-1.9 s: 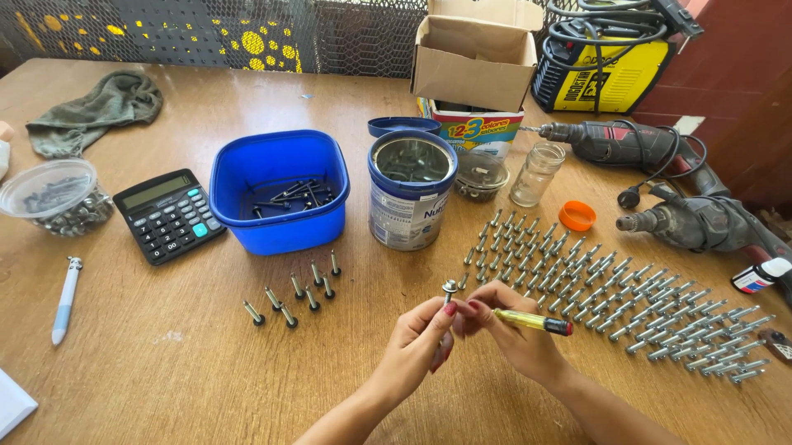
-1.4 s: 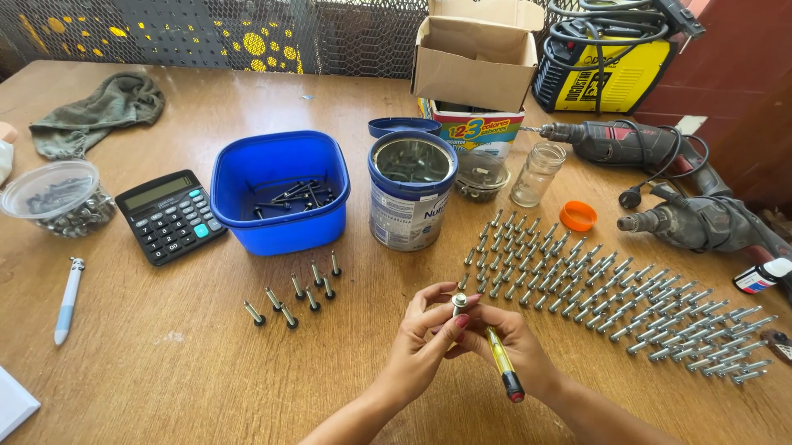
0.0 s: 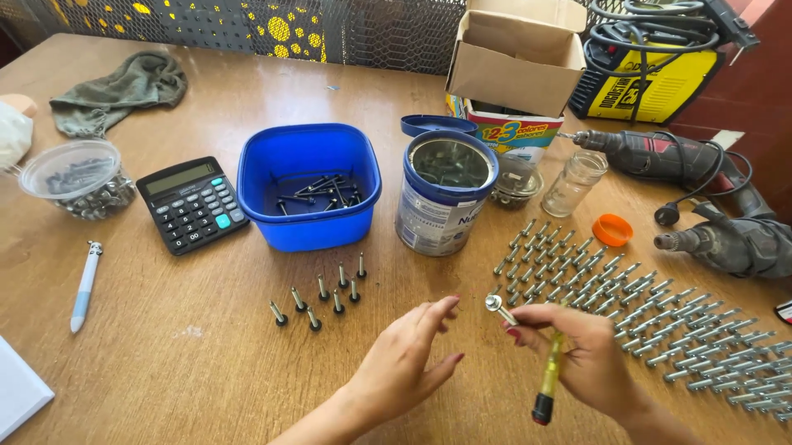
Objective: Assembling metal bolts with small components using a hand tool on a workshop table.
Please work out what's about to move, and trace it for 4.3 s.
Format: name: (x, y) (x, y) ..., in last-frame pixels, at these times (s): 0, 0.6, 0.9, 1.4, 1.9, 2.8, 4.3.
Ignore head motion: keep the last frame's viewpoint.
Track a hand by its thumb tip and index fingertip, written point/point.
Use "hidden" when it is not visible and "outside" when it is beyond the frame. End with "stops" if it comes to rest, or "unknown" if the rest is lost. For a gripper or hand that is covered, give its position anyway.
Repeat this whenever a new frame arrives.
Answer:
yellow-handled screwdriver: (552, 366) (482, 173) (461, 179) (380, 281) (461, 260) (510, 364) (568, 291)
silver bolt with washer: (501, 310) (462, 159) hidden hidden hidden hidden hidden
silver bolt with washer: (361, 265) (361, 265) (361, 265) (358, 262) (403, 251) (465, 304) (464, 335)
left hand: (464, 358)/(459, 301) (440, 336)/(437, 330) (442, 345)/(445, 320) (452, 353)/(443, 331) (436, 320)/(443, 303) (482, 307)/(486, 305) (471, 314)/(488, 328)
right hand: (514, 340)/(509, 316) (470, 159)/(476, 151) (450, 168)/(462, 165) (356, 267)/(347, 244) (422, 252)/(419, 240) (470, 339)/(468, 323) (519, 303)/(506, 296)

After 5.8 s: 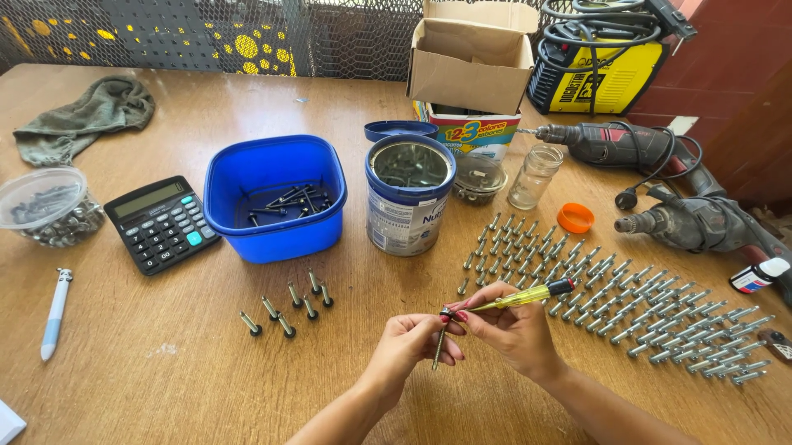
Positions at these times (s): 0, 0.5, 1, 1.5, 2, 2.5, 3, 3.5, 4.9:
yellow-handled screwdriver: (522, 297) (523, 300) (521, 311) (525, 320) (521, 322) (522, 327) (523, 325) (530, 322) (531, 329)

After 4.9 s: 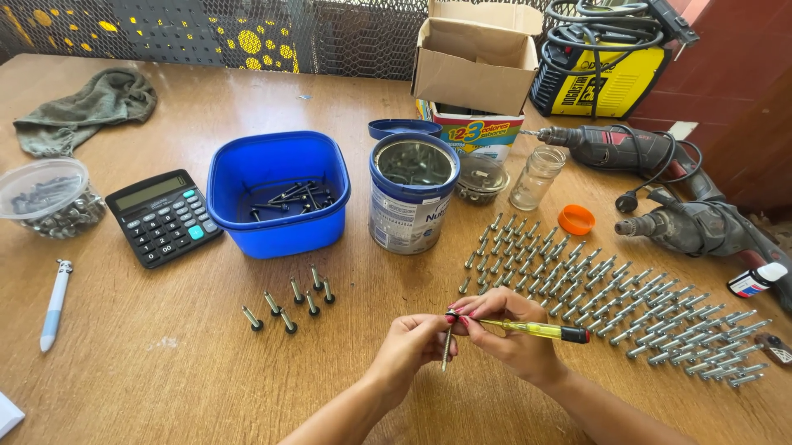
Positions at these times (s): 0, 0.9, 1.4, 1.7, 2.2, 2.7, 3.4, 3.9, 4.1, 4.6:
yellow-handled screwdriver: (532, 329) (527, 335) (534, 332) (532, 334) (527, 339) (532, 334) (538, 336) (535, 342) stops

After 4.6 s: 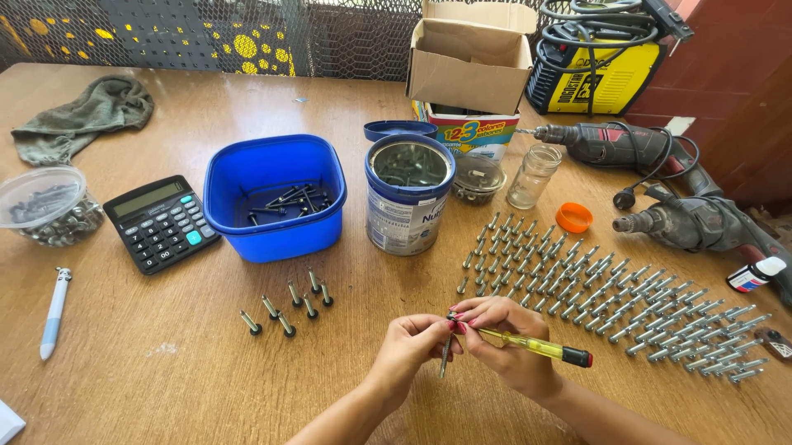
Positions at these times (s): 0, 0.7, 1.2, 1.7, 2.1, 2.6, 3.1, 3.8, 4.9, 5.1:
yellow-handled screwdriver: (533, 345) (534, 342) (532, 342) (534, 340) (534, 341) (534, 330) (531, 331) stops
silver bolt with washer: (447, 344) (441, 341) (442, 338) (441, 338) (446, 325) (444, 327) (442, 327) (441, 336) (443, 332) (448, 337)

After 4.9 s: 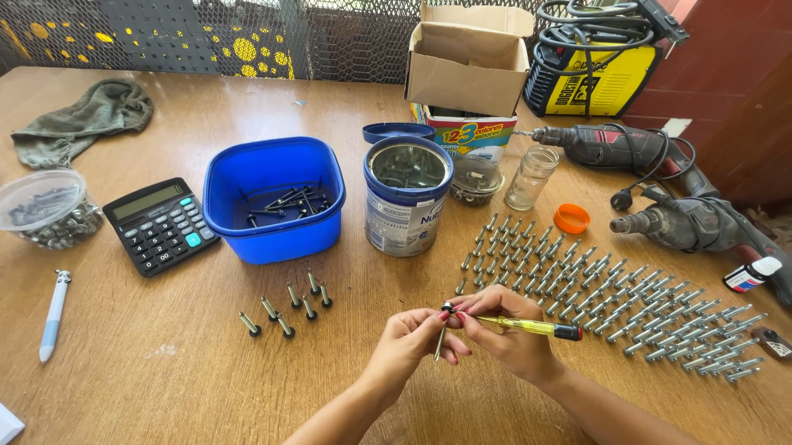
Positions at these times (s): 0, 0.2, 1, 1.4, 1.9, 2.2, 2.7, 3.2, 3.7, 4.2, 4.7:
yellow-handled screwdriver: (527, 325) (523, 327) (525, 320) (525, 316) (510, 328) (516, 327) (522, 319) (514, 327) (524, 317) (513, 324) (522, 316)
left hand: (445, 312)/(459, 326) (450, 319)/(459, 336) (453, 325)/(467, 336) (459, 326)/(464, 330) (452, 325)/(441, 340) (456, 326)/(454, 342) (453, 323)/(465, 335) (456, 331)/(457, 339) (454, 325)/(459, 337) (451, 327)/(457, 343) (452, 321)/(470, 331)

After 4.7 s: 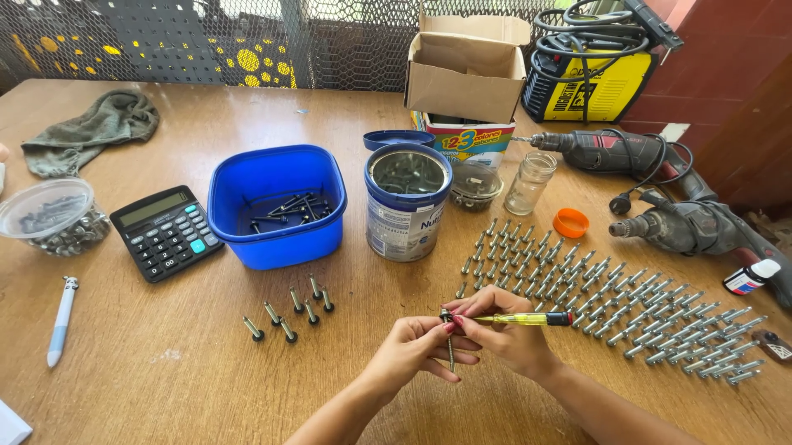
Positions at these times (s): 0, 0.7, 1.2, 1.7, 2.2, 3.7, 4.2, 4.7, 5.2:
yellow-handled screwdriver: (521, 319) (518, 329) (526, 323) (518, 309) (483, 325) (450, 196) (406, 277) (353, 299) (356, 320)
silver bolt with washer: (449, 340) (442, 341) (445, 337) (420, 310) (422, 304) (416, 177) hidden hidden hidden
silver bolt with washer: (327, 300) (327, 300) (327, 300) (327, 300) (327, 300) (327, 300) (327, 300) (321, 297) (302, 298)
left hand: (452, 325)/(470, 335) (453, 329)/(459, 343) (447, 319)/(468, 333) (420, 293)/(440, 300) (423, 295)/(438, 291) (480, 366)/(479, 364) (482, 383)/(469, 388) (495, 398)/(466, 396) (491, 399)/(463, 397)
right hand: (459, 324)/(468, 322) (456, 328)/(463, 327) (464, 322)/(473, 320) (461, 309)/(469, 307) (442, 331)/(446, 330) (429, 177)/(429, 170) (367, 254)/(367, 240) (326, 293)/(329, 292) (328, 314)/(330, 303)

